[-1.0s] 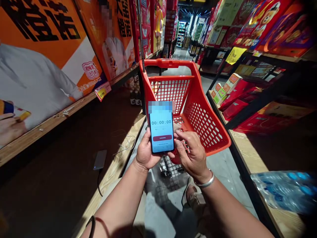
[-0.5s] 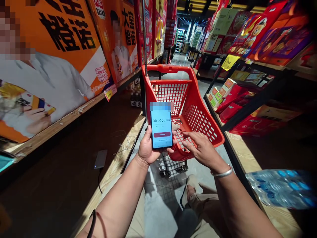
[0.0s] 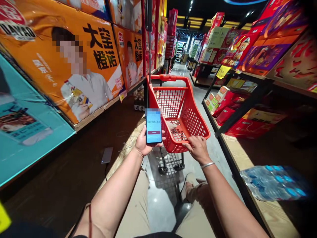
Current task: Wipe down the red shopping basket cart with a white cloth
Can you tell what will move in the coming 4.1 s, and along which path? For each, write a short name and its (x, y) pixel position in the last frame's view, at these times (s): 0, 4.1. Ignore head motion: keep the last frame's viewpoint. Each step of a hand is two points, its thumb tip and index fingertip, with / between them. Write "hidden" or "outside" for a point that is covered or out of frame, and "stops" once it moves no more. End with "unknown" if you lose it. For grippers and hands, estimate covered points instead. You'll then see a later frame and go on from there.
red shopping basket cart: (176, 114) (169, 116)
smartphone with lit blue screen: (154, 126) (97, 179)
left hand: (146, 126)/(161, 127) (123, 167)/(113, 167)

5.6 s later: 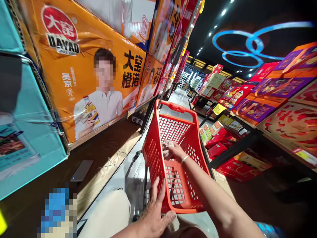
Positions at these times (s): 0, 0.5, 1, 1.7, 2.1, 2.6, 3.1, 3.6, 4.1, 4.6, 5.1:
red shopping basket cart: (174, 157) (198, 163) (217, 174) (236, 187) (244, 196) (244, 196) (244, 196) (244, 196) (253, 203) (242, 192) (241, 193)
white cloth: hidden (190, 159) (202, 167) (240, 191) outside (215, 226) outside (211, 224) (199, 171) (191, 166) (193, 166)
left hand: (173, 216)/(164, 179) (180, 173)/(180, 159) (188, 151)/(184, 147) (228, 215)/(219, 172) (227, 221)/(218, 211) (209, 208)/(202, 203) outside/(204, 200) (209, 217)/(198, 206) (186, 173)/(192, 162) (185, 165)/(187, 159) (184, 166)/(186, 159)

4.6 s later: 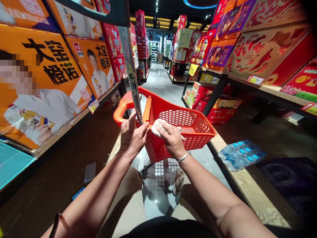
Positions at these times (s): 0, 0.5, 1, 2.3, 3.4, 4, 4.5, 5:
white cloth: (158, 128) (159, 126) (184, 129) (189, 129) (167, 144) (173, 133) (194, 133) (189, 131)
right hand: (165, 134)/(156, 129) (167, 136)/(158, 125) (190, 137)/(182, 127) (192, 137)/(186, 127) (158, 149)/(154, 148) (172, 140)/(166, 139) (197, 140)/(191, 135) (194, 139)/(187, 130)

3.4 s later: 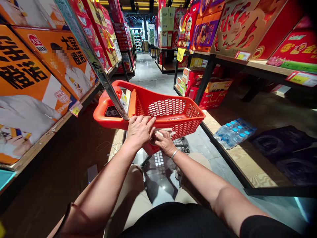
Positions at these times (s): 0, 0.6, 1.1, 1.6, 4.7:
red shopping basket cart: (153, 116) (151, 117) (149, 117) (149, 117) (146, 117)
white cloth: (161, 135) (165, 123) (186, 120) (181, 119) (181, 131)
left hand: (155, 126)/(155, 118) (146, 127)/(154, 119) (146, 127)/(153, 119) (146, 125)/(153, 120) (150, 127)/(155, 121)
right hand: (153, 142)/(149, 141) (165, 131)/(158, 130) (190, 126)/(184, 123) (187, 126)/(178, 118) (181, 129)/(184, 124)

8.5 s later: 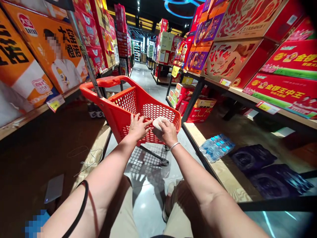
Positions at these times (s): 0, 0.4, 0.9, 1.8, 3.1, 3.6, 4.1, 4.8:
red shopping basket cart: (133, 111) (131, 111) (128, 111) (125, 112) (129, 115) stops
white cloth: (158, 125) (170, 129) (168, 130) (160, 140) (172, 134) (162, 139) (158, 138) (151, 137)
left hand: (150, 127)/(152, 121) (149, 127)/(151, 122) (149, 128)/(154, 124) (147, 129)/(150, 125) (155, 131)/(154, 133) (149, 129)/(148, 131) (146, 129)/(148, 127) (148, 135)/(145, 121)
right hand: (159, 130)/(157, 124) (170, 133)/(169, 128) (167, 135)/(164, 133) (160, 146)/(156, 145) (175, 138)/(168, 133) (164, 143)/(158, 136) unknown

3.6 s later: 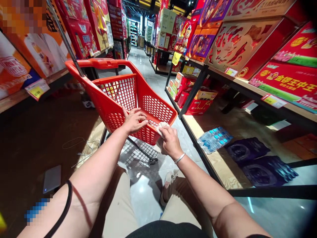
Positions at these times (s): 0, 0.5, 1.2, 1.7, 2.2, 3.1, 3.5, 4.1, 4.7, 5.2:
white cloth: (161, 132) (157, 131) (150, 129) hidden hidden (153, 131) (169, 119) (163, 131) (162, 134) (163, 135)
left hand: (147, 121)/(147, 124) (144, 122)/(147, 120) (146, 128)/(143, 112) (145, 125)/(146, 123) (146, 124)/(147, 125) (147, 130)/(148, 132) (146, 130)/(148, 131) (145, 131)/(145, 132) (149, 131)/(149, 131) (146, 131)/(144, 135)

